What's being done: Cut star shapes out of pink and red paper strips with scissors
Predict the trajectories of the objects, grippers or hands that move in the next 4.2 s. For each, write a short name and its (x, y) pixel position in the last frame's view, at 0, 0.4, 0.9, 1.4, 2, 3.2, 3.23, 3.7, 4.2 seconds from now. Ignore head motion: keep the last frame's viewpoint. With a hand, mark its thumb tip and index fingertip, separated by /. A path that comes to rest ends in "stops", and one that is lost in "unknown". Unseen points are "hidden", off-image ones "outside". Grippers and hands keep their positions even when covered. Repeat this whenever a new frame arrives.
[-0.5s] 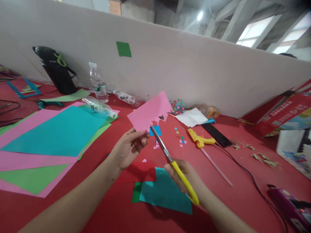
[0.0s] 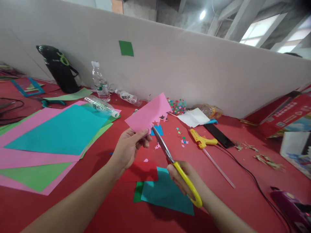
pink paper strip with star cutouts: (149, 114) (149, 115) (157, 120) (156, 122) (156, 123) (155, 123) (156, 123) (155, 120) (157, 121)

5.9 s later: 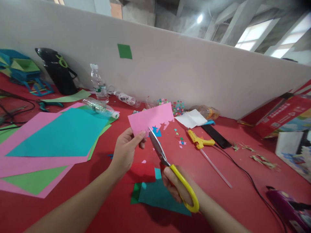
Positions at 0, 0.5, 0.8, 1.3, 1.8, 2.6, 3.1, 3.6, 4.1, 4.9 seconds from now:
pink paper strip with star cutouts: (152, 118) (148, 119) (149, 119) (149, 118) (153, 119) (153, 132) (153, 133) (154, 134) (154, 134) (156, 129)
right hand: (163, 166)/(165, 184) (157, 166)/(163, 183) (157, 164)/(160, 183) (160, 165)/(170, 181) (161, 165)/(173, 180) (160, 169)/(169, 183) (159, 170)/(172, 182) (159, 170)/(171, 181) (159, 168)/(175, 180) (160, 168)/(168, 183)

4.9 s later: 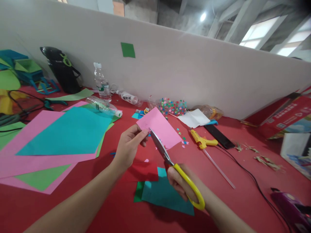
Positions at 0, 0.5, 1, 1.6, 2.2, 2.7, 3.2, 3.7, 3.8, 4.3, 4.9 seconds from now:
pink paper strip with star cutouts: (160, 128) (162, 128) (162, 127) (162, 128) (155, 136) (155, 133) (151, 134) (150, 136) stops

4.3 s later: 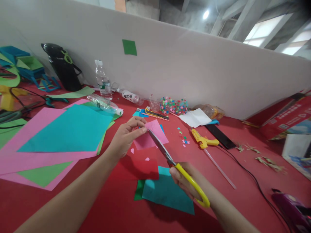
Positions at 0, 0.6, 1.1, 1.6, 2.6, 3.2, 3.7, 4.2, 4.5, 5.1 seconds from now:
pink paper strip with star cutouts: (151, 135) (150, 136) (153, 136) (157, 137) (161, 135) (160, 135) (160, 135) (159, 137) (158, 136) (158, 139)
left hand: (146, 129)/(146, 132) (147, 130)/(146, 133) (149, 130)/(148, 132) (148, 129)/(147, 130) (150, 130)/(151, 130) (150, 130)/(150, 131) (149, 129)/(149, 132) (148, 131)/(145, 134) (149, 130)/(149, 130) (153, 132)/(150, 134)

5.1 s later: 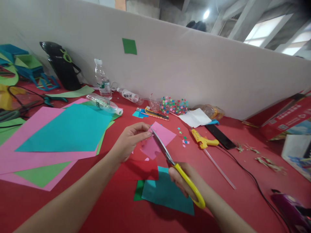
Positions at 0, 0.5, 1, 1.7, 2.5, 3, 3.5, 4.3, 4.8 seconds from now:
yellow-handled scissors: (177, 166) (176, 165) (188, 157) (175, 157) (187, 152) (177, 158) (175, 165) (176, 164) (177, 164)
pink paper strip with star cutouts: (158, 139) (158, 142) (150, 144) (149, 175) stops
small pink paper star: hidden hidden hidden hidden (171, 158) (157, 133) (152, 129) (154, 131) (154, 132)
left hand: (152, 132)/(150, 134) (154, 135)/(149, 137) (153, 135)/(149, 137) (169, 166)/(169, 170) (172, 159)/(168, 163) (155, 135)/(153, 136) (150, 131)/(150, 133) (152, 132)/(152, 136) (151, 132)/(152, 134)
right hand: (164, 168)/(174, 180) (164, 166)/(174, 179) (177, 152)/(181, 169) (169, 165)/(172, 167) (173, 156)/(176, 163) (166, 164)/(175, 172) (164, 171)/(176, 178) (166, 167)/(172, 178) (166, 169)/(175, 179)

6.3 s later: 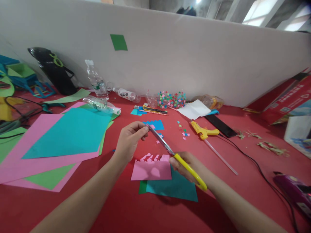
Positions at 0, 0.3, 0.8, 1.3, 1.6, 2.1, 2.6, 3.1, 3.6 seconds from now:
yellow-handled scissors: (176, 156) (175, 156) (178, 157) (175, 160) (175, 160) (175, 160) (172, 159) (190, 139) (188, 138)
small pink paper star: (150, 127) (150, 128) (150, 126) (150, 126) (149, 125) (149, 126) (147, 128) (153, 134) hidden
left hand: (148, 127)/(148, 131) (146, 126)/(147, 129) (148, 128)/(148, 131) (149, 128)/(148, 132) (149, 129)/(148, 133) (148, 128)/(147, 131) (147, 129)/(144, 134) (154, 135)/(150, 140) (158, 136)/(157, 135)
right hand: (166, 162)/(178, 168) (165, 162)/(176, 169) (167, 163)/(176, 171) (164, 162)/(175, 173) (164, 162)/(174, 172) (164, 163)/(175, 172) (160, 160)/(171, 174) (183, 135)/(184, 149) (182, 133)/(184, 145)

